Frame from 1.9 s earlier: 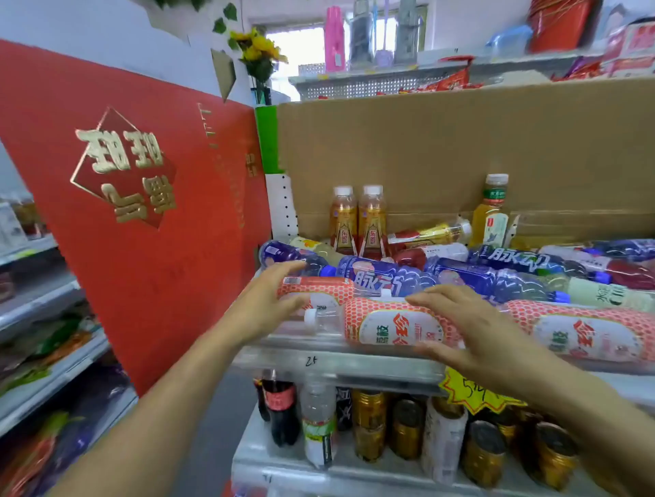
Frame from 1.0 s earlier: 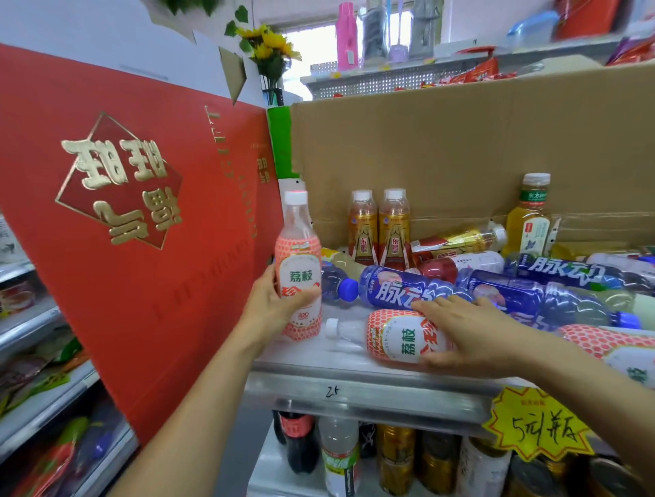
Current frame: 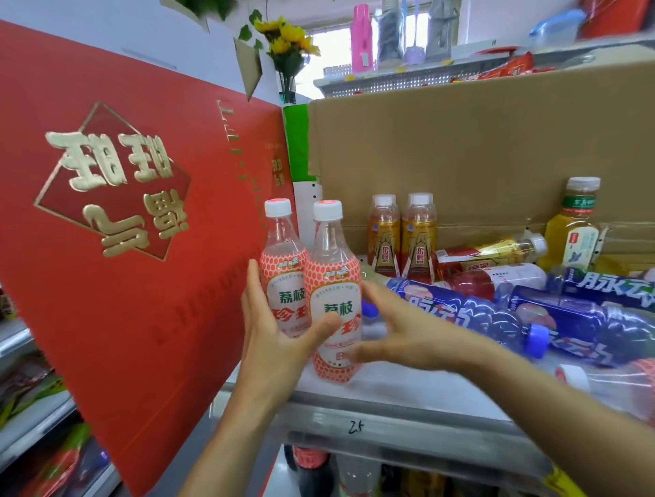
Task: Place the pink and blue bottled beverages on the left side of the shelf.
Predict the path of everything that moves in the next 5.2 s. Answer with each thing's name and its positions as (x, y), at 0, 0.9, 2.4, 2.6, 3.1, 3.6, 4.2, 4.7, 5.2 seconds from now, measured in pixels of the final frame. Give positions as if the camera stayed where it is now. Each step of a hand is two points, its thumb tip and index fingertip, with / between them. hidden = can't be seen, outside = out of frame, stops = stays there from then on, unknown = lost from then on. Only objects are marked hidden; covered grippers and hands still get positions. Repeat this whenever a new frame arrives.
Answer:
pink lychee soda bottle: (285, 279) (300, 233) (301, 262) (301, 262) (310, 231) (316, 229) stops
pink lychee soda bottle: (333, 299) (343, 301) (290, 303) (290, 296) (306, 273) (328, 268) stops
blue Mizone bottle: (366, 305) (359, 259) (346, 252) stops
pale yellow C100 bottle: hidden hidden (360, 261) (368, 254) (365, 250) (376, 216) stops
blue Mizone bottle: (463, 316) (463, 316) (463, 316) (463, 316) (463, 316) (470, 316) (467, 278) (400, 287) (401, 286)
blue Mizone bottle: (583, 328) (583, 328) (583, 328) (583, 328) (583, 328) (583, 328) (583, 328) (601, 326) (536, 310)
left hand: (346, 324)/(253, 253) (330, 255)/(295, 193) (316, 330)/(276, 272) (316, 326)/(279, 271) (333, 294)/(297, 252) (437, 329)/(440, 255) (459, 316)/(442, 265) (426, 299)/(381, 273) (531, 352)/(507, 287)
right hand: (344, 352)/(337, 283) (349, 263)/(355, 242) (365, 259)/(373, 246) (362, 211)/(364, 196) (361, 212)/(348, 187) (484, 349)/(452, 284) (557, 337)/(534, 303) (571, 364)/(529, 293) (555, 346)/(513, 282)

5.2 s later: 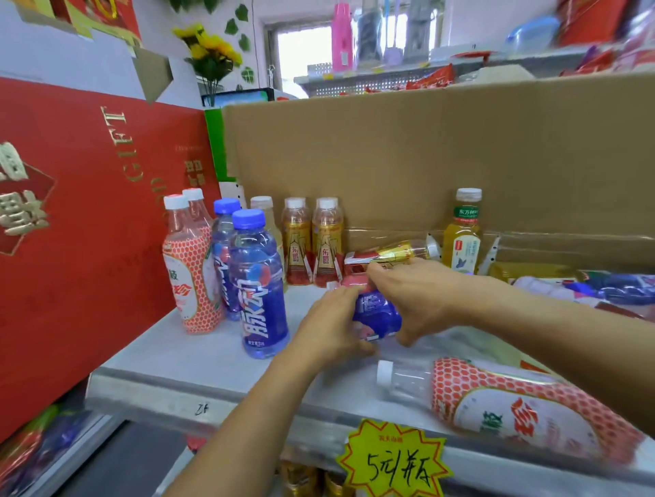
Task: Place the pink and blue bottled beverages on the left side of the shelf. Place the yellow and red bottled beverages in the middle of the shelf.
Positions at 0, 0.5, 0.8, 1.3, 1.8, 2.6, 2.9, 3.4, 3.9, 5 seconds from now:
blue Mizone bottle: (258, 285) (258, 285) (258, 280) (214, 292) stops
blue Mizone bottle: (377, 310) (358, 285) (316, 286) (271, 278) stops
red vitamin water bottle: (386, 281) (386, 281) (386, 281) (386, 281) (380, 288) (342, 273) (341, 270) (342, 261) (358, 251) (356, 235)
gold and red iced tea bottle: (391, 256) (391, 256) (391, 256) (391, 256) (391, 256) (388, 270) (384, 271) (398, 251) (392, 248) (392, 235)
pink lychee soda bottle: (512, 408) (512, 408) (512, 408) (512, 408) (512, 408) (512, 408) (512, 408) (512, 408) (512, 408) (416, 323)
left hand: (379, 349)/(373, 289) (374, 337)/(351, 297) (289, 309)/(226, 261) (239, 318)/(179, 269) (358, 303)/(340, 267) (347, 215)/(347, 201) (353, 256)/(344, 201) (352, 249)/(335, 200) (369, 240)/(351, 195) (433, 307)/(418, 300)
right hand: (395, 344)/(370, 284) (346, 302)/(351, 258) (303, 293)/(313, 256) (277, 294)/(289, 257) (447, 291)/(444, 262) (408, 276)/(405, 264) (406, 292)/(406, 268) (395, 237)/(396, 208) (391, 231)/(396, 191) (436, 389)/(452, 321)

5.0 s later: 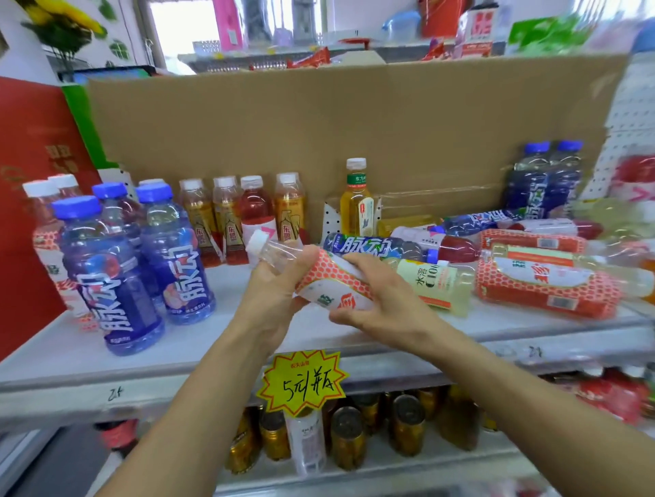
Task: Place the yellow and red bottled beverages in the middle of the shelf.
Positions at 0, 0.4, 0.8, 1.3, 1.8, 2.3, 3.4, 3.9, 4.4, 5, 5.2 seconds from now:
pink lychee soda bottle: (319, 277) (290, 253) (273, 248) (250, 234) stops
pale yellow C100 bottle: (425, 283) (399, 277) (361, 261) (304, 238) (294, 206) stops
blue Mizone bottle: (374, 249) (374, 249) (374, 249) (374, 249) (383, 255) (399, 216) (368, 213) stops
pink lychee soda bottle: (542, 287) (542, 287) (542, 287) (542, 287) (542, 287) (542, 287) (437, 255) (347, 242) (340, 213) (273, 250) (258, 251)
red vitamin water bottle: (438, 244) (438, 244) (438, 244) (438, 244) (438, 244) (438, 244) (438, 244) (421, 251) (443, 239) (330, 251) (320, 250)
left hand: (315, 249)/(309, 249) (306, 201)/(293, 192) (302, 259)/(265, 217) (274, 243)/(237, 217) (387, 266)/(378, 222) (416, 238)/(392, 201) (423, 209)/(407, 212) (358, 206)/(330, 190) (393, 243)/(348, 199) (311, 268)/(250, 235) (294, 269)/(230, 233)
right hand: (328, 314)/(336, 261) (401, 296)/(416, 258) (344, 271)/(360, 251) (288, 258)/(305, 232) (431, 263)/(425, 249) (447, 194)/(457, 210) (455, 239)/(441, 225) (445, 269)/(452, 242) (465, 243)/(460, 222) (322, 223)/(328, 216) (310, 225)/(317, 212)

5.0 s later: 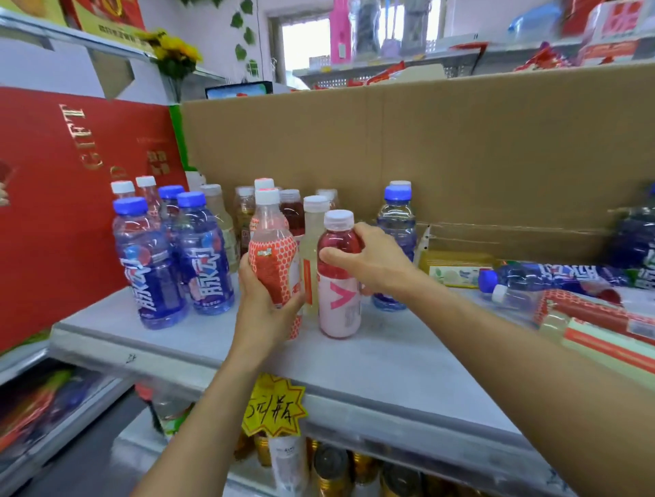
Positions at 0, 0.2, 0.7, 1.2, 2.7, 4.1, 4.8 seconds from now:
red vitamin water bottle: (339, 277) (329, 274) (333, 263) stops
pale yellow C100 bottle: (604, 343) (604, 343) (604, 343) (643, 364) (365, 303) stops
yellow tea bottle with green neck: (457, 271) (457, 271) (457, 271) (457, 271) (457, 271) (479, 255) (502, 234)
blue Mizone bottle: (553, 277) (553, 277) (553, 277) (553, 277) (553, 277) (569, 245) (580, 239)
left hand: (309, 291)/(257, 248) (292, 289)/(241, 244) (429, 328)/(408, 262) (613, 384)/(627, 319) (404, 306)/(365, 259) (497, 267)/(478, 236) (563, 256)/(534, 211)
right hand: (321, 249)/(336, 242) (309, 249)/(326, 236) (494, 345)/(506, 294) outside/(653, 334) (469, 292)/(464, 250) (557, 241)/(572, 221) (620, 255)/(606, 241)

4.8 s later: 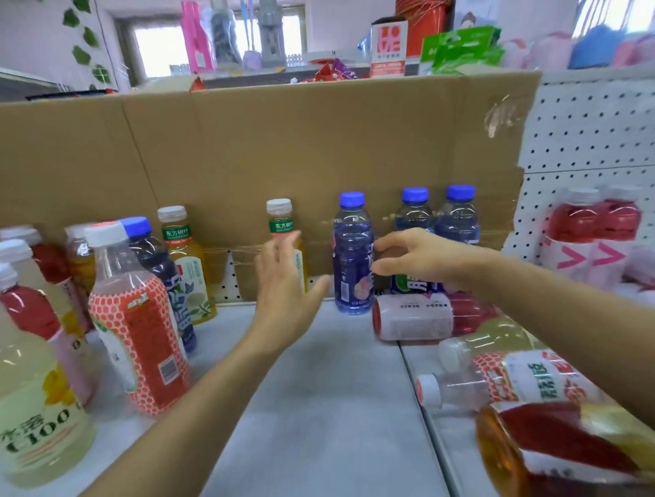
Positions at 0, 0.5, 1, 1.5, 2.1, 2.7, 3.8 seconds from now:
pink lychee soda bottle: (517, 381) (517, 381) (541, 372) (385, 352) (325, 343) (255, 288) (262, 268)
gold and red iced tea bottle: (573, 451) (573, 451) (557, 426) (589, 424) (440, 375) (330, 294) (332, 294)
pale yellow C100 bottle: (491, 343) (491, 343) (491, 343) (491, 343) (491, 343) (491, 343) (405, 316)
left hand: (328, 273)/(298, 230) (478, 381)/(464, 369) (463, 380)/(459, 382) (385, 246)/(361, 205) (358, 385)/(307, 301) (281, 317)/(233, 267) (461, 336)/(408, 293)
right hand: (372, 266)/(370, 251) (611, 402)/(527, 349) outside/(623, 397) outside (427, 460)/(440, 360) (314, 332)/(343, 287) (468, 241)/(446, 253)

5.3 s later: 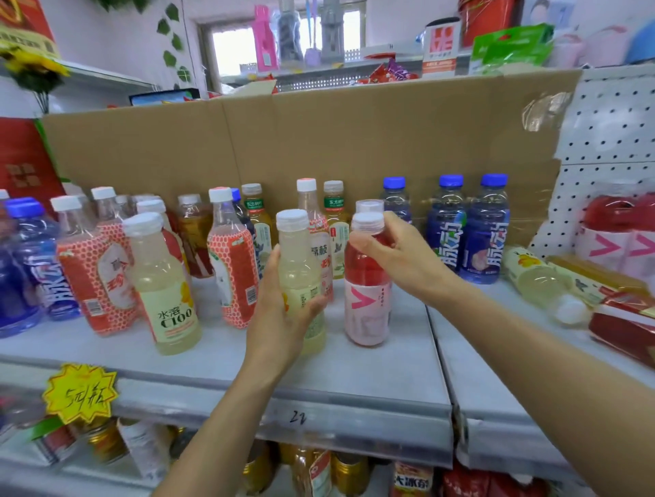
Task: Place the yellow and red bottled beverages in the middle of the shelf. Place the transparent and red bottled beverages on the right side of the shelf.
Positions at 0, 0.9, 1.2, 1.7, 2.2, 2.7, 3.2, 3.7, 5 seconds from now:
red vitamin water bottle: (367, 282) (337, 280) (337, 280) (337, 280) (337, 280) (337, 280) (337, 280) (337, 280) hidden
pale yellow C100 bottle: (542, 284) (542, 284) (552, 274) (555, 242) (559, 233) stops
gold and red iced tea bottle: (626, 330) (626, 330) (626, 330) (638, 346) (652, 364) (543, 289) (467, 253) stops
yellow tea bottle with green neck: (599, 279) (599, 279) (599, 279) (599, 279) (599, 279) (599, 279) (599, 279) (624, 296) outside
left hand: (330, 296)/(281, 242) (546, 309)/(531, 292) (587, 286)/(519, 278) (560, 198)/(550, 185) (551, 216)/(544, 175) (599, 329)/(567, 259) (515, 266)/(466, 208) (649, 325)/outside outside
right hand: (351, 232)/(353, 225) (564, 265)/(557, 258) (653, 282)/outside unknown

